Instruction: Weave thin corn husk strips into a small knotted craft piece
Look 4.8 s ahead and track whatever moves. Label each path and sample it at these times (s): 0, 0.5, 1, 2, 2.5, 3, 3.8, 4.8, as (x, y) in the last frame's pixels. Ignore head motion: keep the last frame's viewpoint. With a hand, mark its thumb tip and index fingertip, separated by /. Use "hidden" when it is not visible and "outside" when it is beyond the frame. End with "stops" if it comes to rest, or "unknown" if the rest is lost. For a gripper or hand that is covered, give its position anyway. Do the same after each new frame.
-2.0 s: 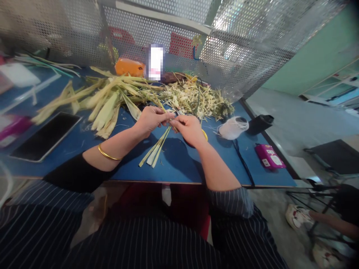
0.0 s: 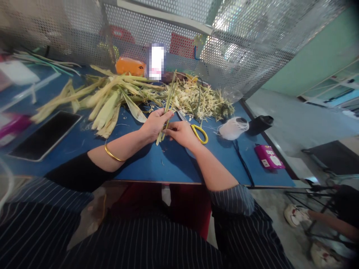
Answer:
bunch of thin corn husk strips: (167, 110) (173, 102) (167, 96) (167, 110) (172, 122) (171, 124) (166, 115) (140, 123)
left hand: (173, 112)/(172, 115) (177, 114)/(178, 122) (173, 109)/(173, 114) (175, 105)/(173, 114) (180, 120)/(175, 129) (176, 109)/(180, 124) (179, 120)/(174, 124) (171, 117)/(171, 121)

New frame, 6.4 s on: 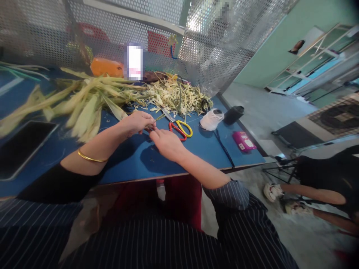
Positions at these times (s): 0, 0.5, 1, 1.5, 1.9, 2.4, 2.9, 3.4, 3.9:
bunch of thin corn husk strips: (139, 126) (136, 139) (133, 130) (132, 128) (132, 128) (133, 128) (131, 129) (128, 133) (133, 131)
red and yellow handled scissors: (177, 126) (177, 126) (177, 126) (175, 127) (200, 146) (200, 148) (183, 135) (184, 143) (184, 143)
length of thin white thread: hidden (151, 137) (154, 121) (153, 121) (153, 120) (154, 120) (151, 124) (154, 117) (159, 115)
left hand: (155, 123)/(155, 127) (158, 125)/(157, 129) (153, 119)/(153, 123) (151, 118)/(151, 121) (151, 117)/(151, 121) (152, 118)/(151, 121) (152, 118)/(152, 121) (154, 114)/(153, 119) (154, 113)/(156, 116)
right hand: (154, 138)/(151, 138) (153, 143)/(154, 141) (207, 115)/(211, 108) (183, 134)/(183, 129) (197, 148)/(196, 144) (197, 138)/(194, 146) (181, 136)/(184, 135) (157, 122)/(155, 114) (161, 114)/(163, 117)

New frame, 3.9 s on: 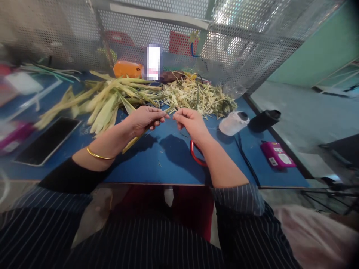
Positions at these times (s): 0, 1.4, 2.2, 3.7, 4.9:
bunch of thin corn husk strips: (143, 132) (139, 120) (146, 132) (141, 111) (137, 121)
length of thin white thread: (171, 117) (175, 121) (170, 128) (169, 114) (172, 128)
left hand: (166, 114)/(168, 118) (167, 126)/(168, 129) (168, 137)/(167, 142) (162, 106)/(163, 111) (165, 129)/(166, 134)

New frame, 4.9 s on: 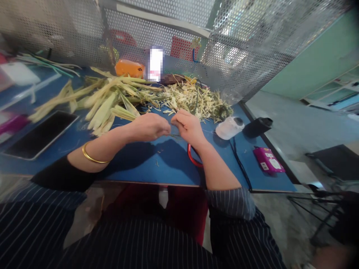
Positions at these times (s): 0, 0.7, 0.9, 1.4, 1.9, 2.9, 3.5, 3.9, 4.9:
bunch of thin corn husk strips: (137, 120) (138, 120) (148, 117) (145, 116) (135, 119) (136, 120) (147, 122) (146, 138) (154, 141)
length of thin white thread: (171, 129) (170, 128) (173, 120) (164, 120) (168, 124) (172, 129) (164, 123) (170, 119) (173, 115)
left hand: (165, 129)/(165, 134) (166, 129)/(166, 135) (168, 119)/(169, 125) (163, 114)/(164, 121) (162, 125)/(163, 130) (166, 130)/(166, 135) (165, 121)/(167, 125) (168, 119)/(169, 121) (171, 118)/(174, 118)
right hand: (174, 120)/(173, 126) (174, 120)/(173, 126) (175, 118)/(175, 122) (169, 122)/(167, 128) (171, 120)/(172, 127) (175, 117)/(178, 124) (165, 126)/(165, 134) (179, 112)/(175, 120) (174, 114)/(175, 115)

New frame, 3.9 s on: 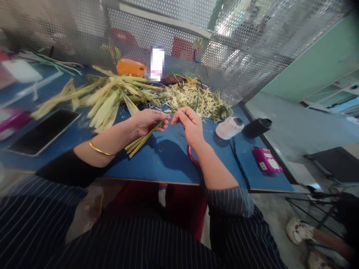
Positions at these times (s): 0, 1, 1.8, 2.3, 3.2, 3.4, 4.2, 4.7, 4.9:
bunch of thin corn husk strips: (147, 136) (155, 139) (163, 145) (153, 155) (149, 159) (153, 155) (151, 159) stops
length of thin white thread: (171, 118) (174, 114) (175, 120) (164, 127) (166, 129) (165, 127) (165, 124) (164, 130) (164, 131)
left hand: (169, 118)/(170, 120) (171, 117)/(174, 117) (169, 132)/(170, 126) (163, 146)/(162, 146) (163, 143)/(160, 145) (167, 126)/(164, 129) (165, 125)/(161, 129) (164, 133)/(163, 136) (165, 134)/(165, 137)
right hand: (180, 111)/(176, 119) (175, 113)/(176, 114) (175, 115)/(183, 123) (163, 123)/(172, 131) (164, 129)/(168, 133) (162, 128)/(170, 133) (166, 121)/(167, 120) stops

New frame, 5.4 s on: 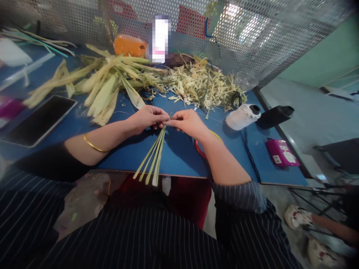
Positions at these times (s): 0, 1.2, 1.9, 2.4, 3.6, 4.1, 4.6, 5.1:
bunch of thin corn husk strips: (156, 151) (158, 151) (158, 148) (159, 147) (159, 143) (157, 146) stops
left hand: (171, 118)/(168, 122) (169, 121)/(169, 118) (166, 115)/(168, 117) (164, 112)/(164, 114) (167, 107)/(162, 112) (165, 113)/(160, 119) (168, 114)/(162, 119) (169, 124)/(168, 123)
right hand: (167, 121)/(172, 125) (173, 117)/(169, 108) (167, 121)/(165, 118) (173, 120)/(173, 121) (170, 119)/(172, 121) (172, 124)/(172, 126) (171, 119)/(171, 122) (170, 117)/(168, 118)

